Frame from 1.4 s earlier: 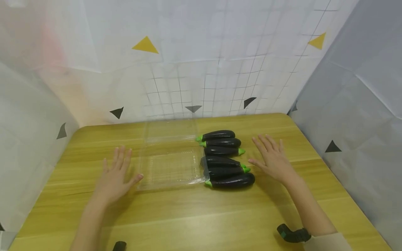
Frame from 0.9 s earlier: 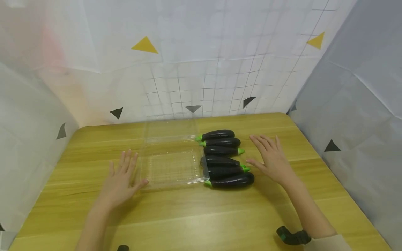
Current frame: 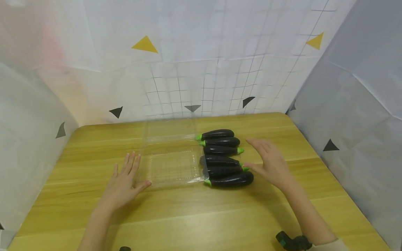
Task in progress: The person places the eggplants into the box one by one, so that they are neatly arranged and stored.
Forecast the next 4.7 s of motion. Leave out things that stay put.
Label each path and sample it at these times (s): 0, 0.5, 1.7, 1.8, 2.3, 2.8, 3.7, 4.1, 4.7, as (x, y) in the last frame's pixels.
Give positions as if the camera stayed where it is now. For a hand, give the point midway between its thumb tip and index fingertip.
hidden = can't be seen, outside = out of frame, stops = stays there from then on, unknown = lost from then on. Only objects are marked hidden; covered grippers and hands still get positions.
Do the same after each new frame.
dark purple eggplant with green stem: (231, 180) (231, 180) (231, 183) (232, 184) (238, 181) (230, 172) (215, 160) (205, 158) (191, 160)
dark purple eggplant with green stem: (223, 170) (223, 170) (223, 170) (223, 173) (221, 187) (220, 184) stops
right hand: (248, 154) (242, 166) (241, 186) (242, 186) (248, 184) (239, 174) (224, 162) (214, 160) (202, 162)

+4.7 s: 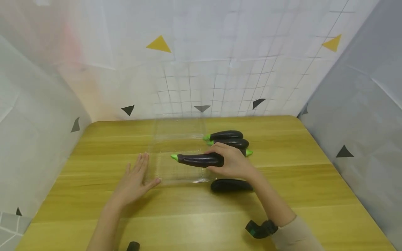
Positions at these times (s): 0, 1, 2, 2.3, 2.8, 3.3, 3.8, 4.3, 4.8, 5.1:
dark purple eggplant with green stem: (200, 160) (182, 167) (183, 174) (183, 168) stops
right hand: (210, 162) (192, 169) (191, 171) (194, 165) (200, 165) (216, 168) (232, 171) (234, 174) (236, 175) (238, 179)

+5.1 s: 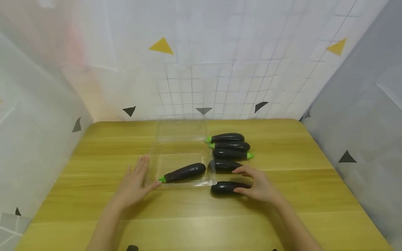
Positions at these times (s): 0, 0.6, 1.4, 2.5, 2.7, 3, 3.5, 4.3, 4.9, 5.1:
dark purple eggplant with green stem: (232, 188) (235, 185) (237, 166) (216, 154) (211, 152) (206, 150) (201, 149) (192, 150) (182, 156) (180, 156)
right hand: (239, 182) (241, 185) (243, 168) (223, 155) (217, 154) (213, 152) (208, 151) (199, 151) (188, 155) (187, 156)

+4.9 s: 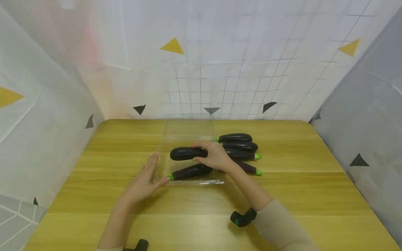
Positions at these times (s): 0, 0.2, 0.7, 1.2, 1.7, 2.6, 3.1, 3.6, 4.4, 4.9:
dark purple eggplant with green stem: (190, 153) (189, 154) (188, 160) stops
right hand: (196, 154) (195, 154) (193, 157) (196, 157) (205, 157) (228, 158) (236, 160) (242, 160) stops

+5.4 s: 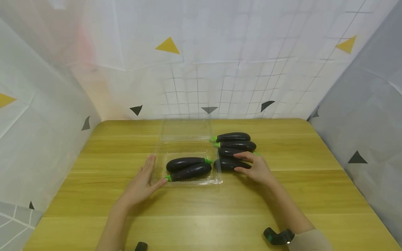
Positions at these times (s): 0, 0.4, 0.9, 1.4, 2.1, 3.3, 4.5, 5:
dark purple eggplant with green stem: (233, 165) (234, 165) (239, 157) (236, 153) (220, 147) (200, 147) (186, 150) (187, 154)
right hand: (239, 163) (239, 166) (247, 159) (243, 155) (227, 148) (207, 148) (192, 150) (193, 152)

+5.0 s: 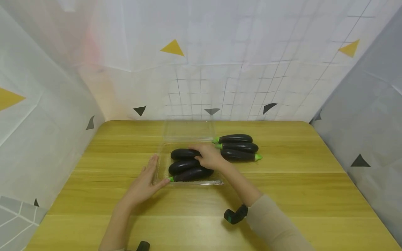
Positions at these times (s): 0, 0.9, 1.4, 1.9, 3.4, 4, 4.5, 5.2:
dark purple eggplant with green stem: (238, 155) (238, 155) (238, 155) (238, 155) (238, 161) (234, 149) (217, 148) (197, 153)
right hand: (196, 153) (215, 153) (227, 152) (237, 152) (239, 162) (239, 151) (222, 149) (201, 155)

